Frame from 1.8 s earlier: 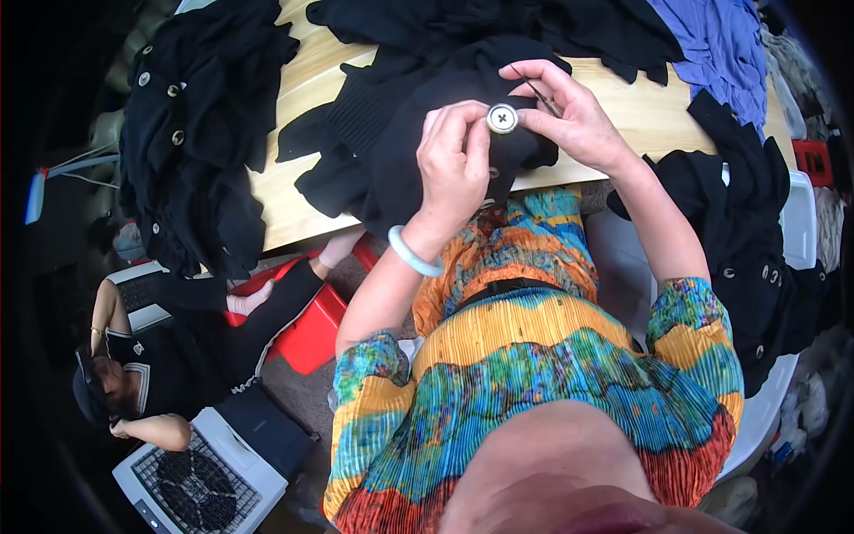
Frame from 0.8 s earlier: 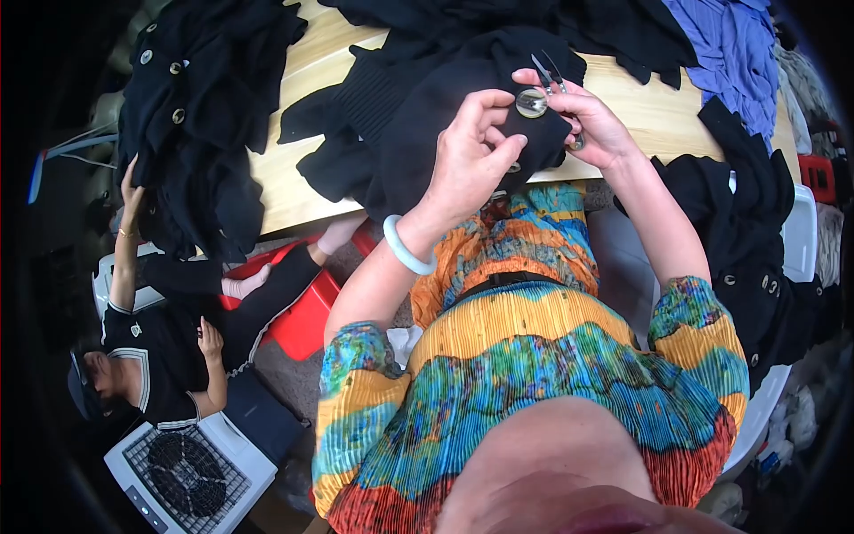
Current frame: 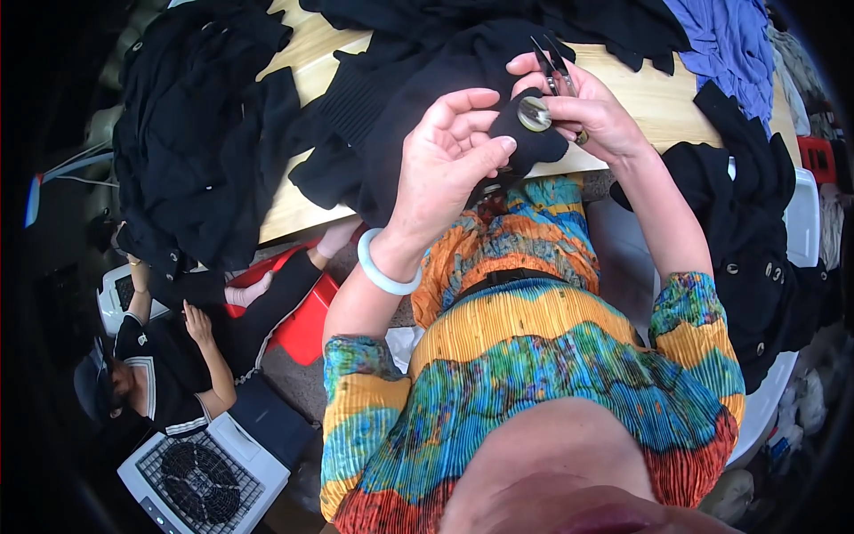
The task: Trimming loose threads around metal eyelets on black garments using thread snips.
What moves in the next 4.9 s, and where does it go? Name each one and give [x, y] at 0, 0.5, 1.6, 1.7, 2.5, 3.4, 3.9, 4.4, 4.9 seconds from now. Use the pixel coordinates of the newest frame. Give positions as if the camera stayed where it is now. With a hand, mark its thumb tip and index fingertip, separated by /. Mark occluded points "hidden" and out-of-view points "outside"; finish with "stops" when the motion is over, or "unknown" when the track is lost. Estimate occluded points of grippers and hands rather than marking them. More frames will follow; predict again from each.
metal thread snips: [559, 77] [557, 78] [564, 96] [560, 93] [545, 99] [557, 95] [558, 133] [539, 140] [532, 139]
black knit cardigan with large buttons: [434, 109] [436, 109] [420, 120] [420, 120] [428, 115] [425, 112] stops
left hand: [510, 142]/[496, 99] [509, 141]/[502, 105] [491, 130]/[479, 97] [489, 129]/[478, 97] [487, 137]/[499, 120] [474, 145]/[476, 118] [465, 132]/[457, 96] [472, 138]/[455, 89] [472, 142]/[457, 91]
right hand: [540, 102]/[513, 68] [537, 103]/[516, 71] [525, 112]/[526, 82] [524, 112]/[524, 81] [515, 116]/[510, 89] [519, 110]/[513, 84] [547, 152]/[548, 126] [538, 158]/[543, 137] [530, 159]/[539, 134]

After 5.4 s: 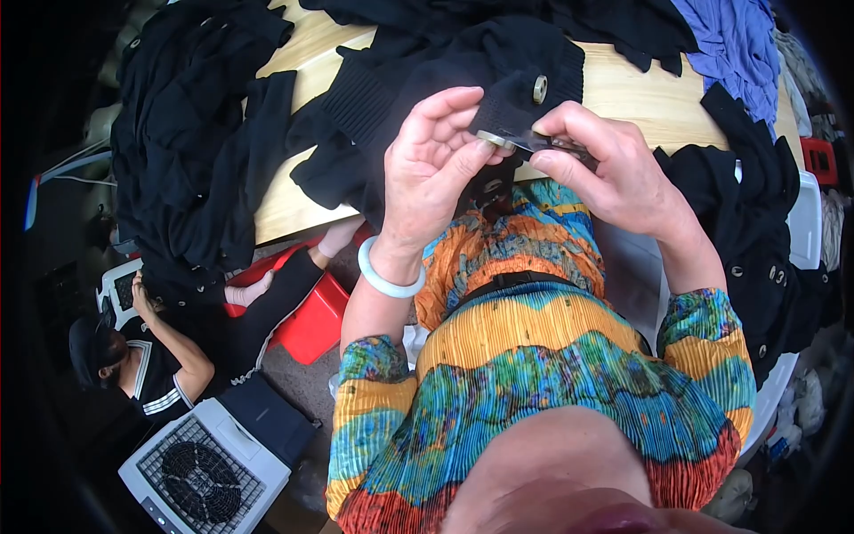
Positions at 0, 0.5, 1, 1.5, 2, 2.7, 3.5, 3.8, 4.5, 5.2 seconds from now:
metal thread snips: [544, 144] [549, 140] [547, 141] [533, 145] [550, 126] [579, 90] [568, 92] [564, 93] [591, 64] [543, 36]
black knit cardigan with large buttons: [435, 107] [437, 106] [438, 105] [439, 105] [439, 105] [441, 103] [438, 118] [436, 121] [444, 122] [436, 121]
right hand: [546, 160]/[547, 139] [539, 153]/[546, 135] [545, 156]/[546, 135] [539, 160]/[538, 142] [536, 139]/[537, 125] [577, 88]/[569, 82] [545, 102]/[541, 93] [536, 109]/[537, 96] [561, 63]/[560, 52] [510, 38]/[516, 30]

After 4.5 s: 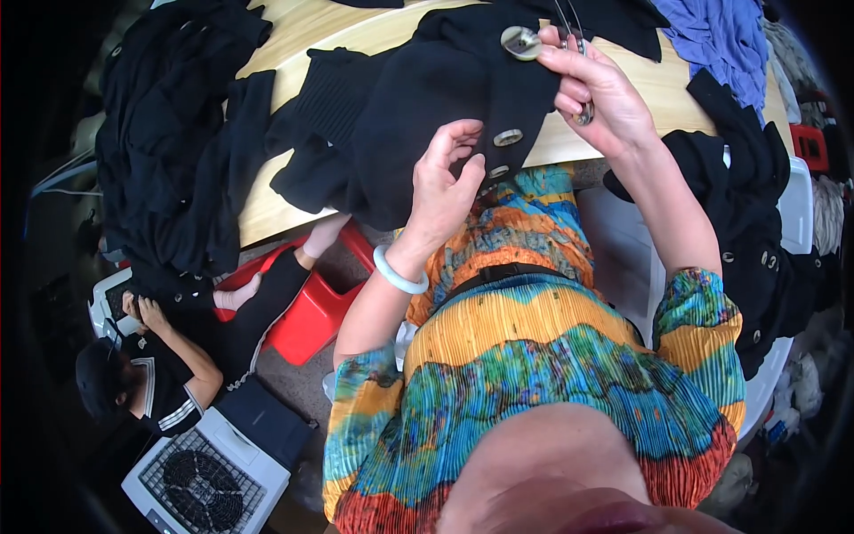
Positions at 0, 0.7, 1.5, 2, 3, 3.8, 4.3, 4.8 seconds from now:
metal thread snips: [575, 51] [525, 24] [518, 24] [479, 73] [496, 82] [503, 76] [499, 114] [503, 106]
black knit cardigan with large buttons: [424, 113] [416, 113] [409, 116] [412, 117] [407, 119] [403, 117] stops
left hand: [485, 152]/[477, 126] [495, 129]/[504, 102] [446, 66]/[447, 62] [452, 58]/[451, 57] [448, 115]/[444, 101] [458, 98]/[455, 101] [461, 93]/[469, 99] [475, 99]/[479, 102]
right hand: [543, 50]/[543, 39] [491, 27]/[498, 19] [511, 27]/[520, 16] [477, 85]/[484, 67] [474, 90]/[488, 56] [483, 96]/[479, 74] [506, 113]/[502, 126] [501, 104]/[501, 117]

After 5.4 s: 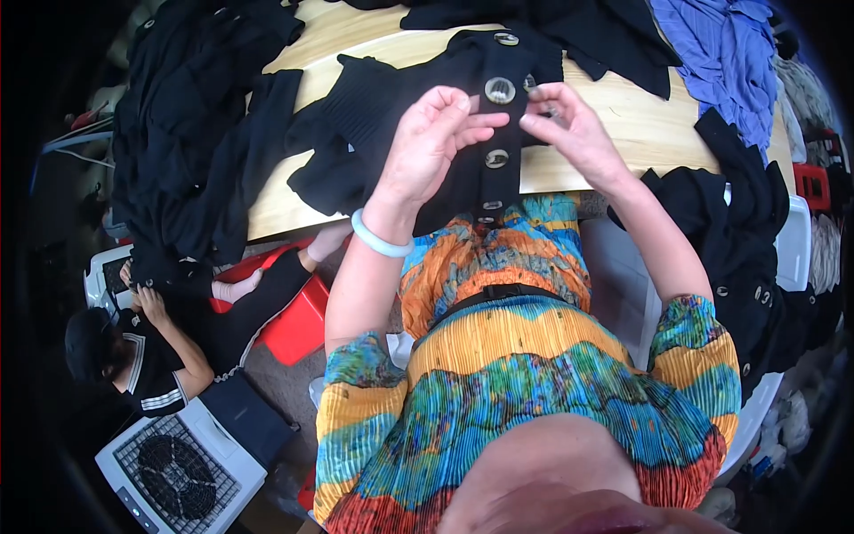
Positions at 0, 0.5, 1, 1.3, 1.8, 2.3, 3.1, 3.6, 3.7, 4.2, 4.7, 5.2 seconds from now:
metal thread snips: [547, 104] [548, 44] [524, 54] [523, 56] [521, 54] [504, 43] [490, 106] [495, 91] [496, 91] [535, 76] [532, 83] [540, 88]
left hand: [464, 97]/[472, 102] [427, 97]/[420, 91] [491, 102]/[482, 94] [475, 95]/[471, 93] [498, 105]/[474, 96] [454, 82]/[449, 86] [468, 82]/[469, 88] [436, 120]/[426, 112] [480, 146]/[471, 144] [502, 106]/[480, 104] [491, 108]/[488, 109] [508, 119]/[502, 118]
right hand: [525, 119]/[530, 97] [514, 48]/[522, 39] [489, 58]/[501, 51] [492, 63]/[501, 55] [489, 65]/[498, 56] [474, 49]/[485, 41] [488, 119]/[497, 102] [477, 98]/[492, 73] [472, 97]/[484, 75] [503, 68]/[509, 72] [506, 77]/[511, 84] [517, 77]/[524, 84]

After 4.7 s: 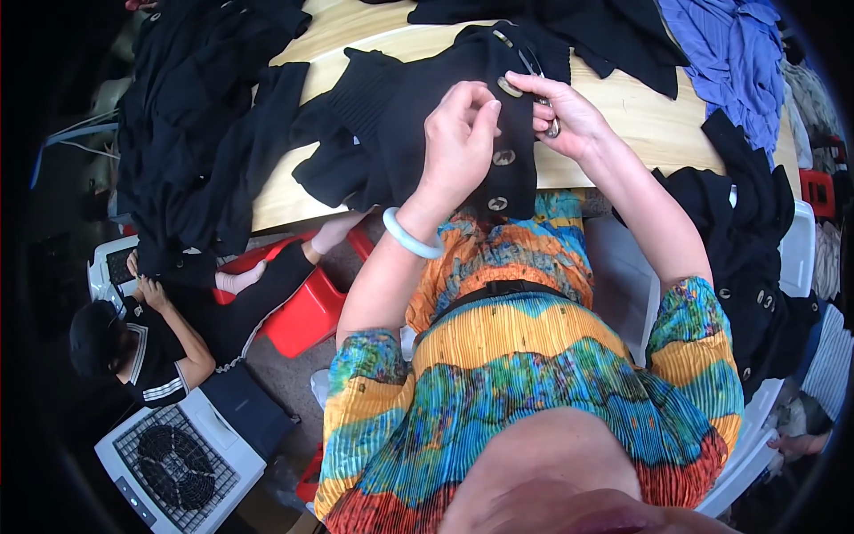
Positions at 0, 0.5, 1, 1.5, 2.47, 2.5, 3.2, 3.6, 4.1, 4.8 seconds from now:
metal thread snips: [538, 80] [546, 86] [547, 88] [549, 91] [563, 96] [569, 100] [532, 125] [544, 95] [564, 38] [570, 2]
black knit cardigan with large buttons: [430, 123] [430, 123] [430, 124] [428, 121] [425, 118] [425, 119] [429, 123] [433, 107] [476, 118] [418, 108]
left hand: [496, 104]/[494, 105] [513, 115]/[508, 115] [506, 113]/[508, 117] [502, 129]/[504, 122] [496, 109]/[500, 112] [494, 107]/[499, 111] [504, 118]/[508, 121] [499, 94]/[507, 98] [431, 38]/[436, 38] [506, 93]/[486, 69]
right hand: [512, 74]/[517, 81] [523, 74]/[530, 81] [522, 78]/[526, 84] [525, 80]/[532, 87] [557, 84]/[544, 91] [568, 86]/[553, 92] [534, 124]/[528, 140] [541, 101]/[533, 98] [530, 42]/[536, 29] outside/[555, 6]

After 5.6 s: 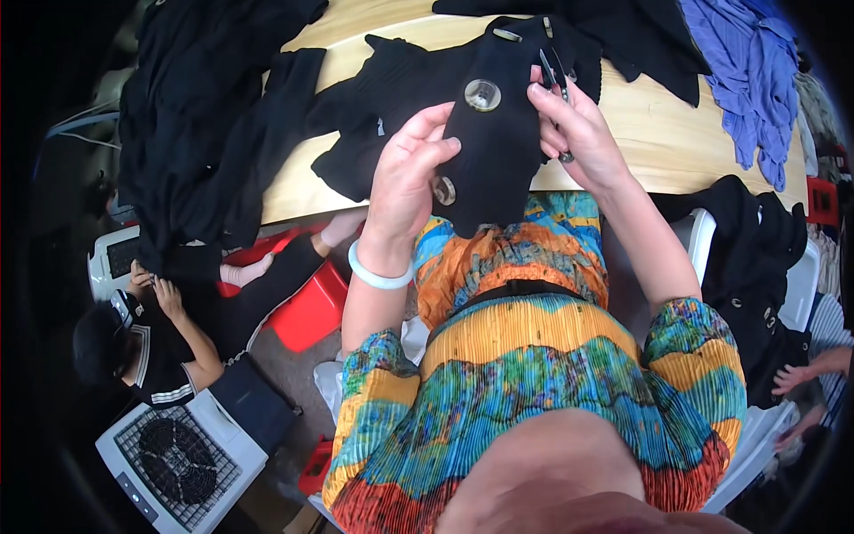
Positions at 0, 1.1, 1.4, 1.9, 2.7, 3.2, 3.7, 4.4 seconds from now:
metal thread snips: [559, 88] [533, 96] [530, 106] [534, 101] [533, 98] [534, 101] [514, 151] [520, 129]
black knit cardigan with large buttons: [454, 120] [437, 123] [437, 121] [438, 125] [438, 120] stops
left hand: [456, 145]/[465, 107] [462, 131]/[458, 107] [467, 127]/[460, 113] [442, 126]/[442, 122] [468, 121]/[462, 99] [466, 123]/[467, 124] [473, 112]/[479, 115] [490, 120]/[492, 113]
right hand: [535, 91]/[527, 81] [499, 108]/[493, 100] [486, 122]/[489, 107] [502, 110]/[494, 102] [498, 111]/[495, 103] [501, 114]/[498, 102] [526, 158]/[509, 162] [526, 132]/[515, 146]

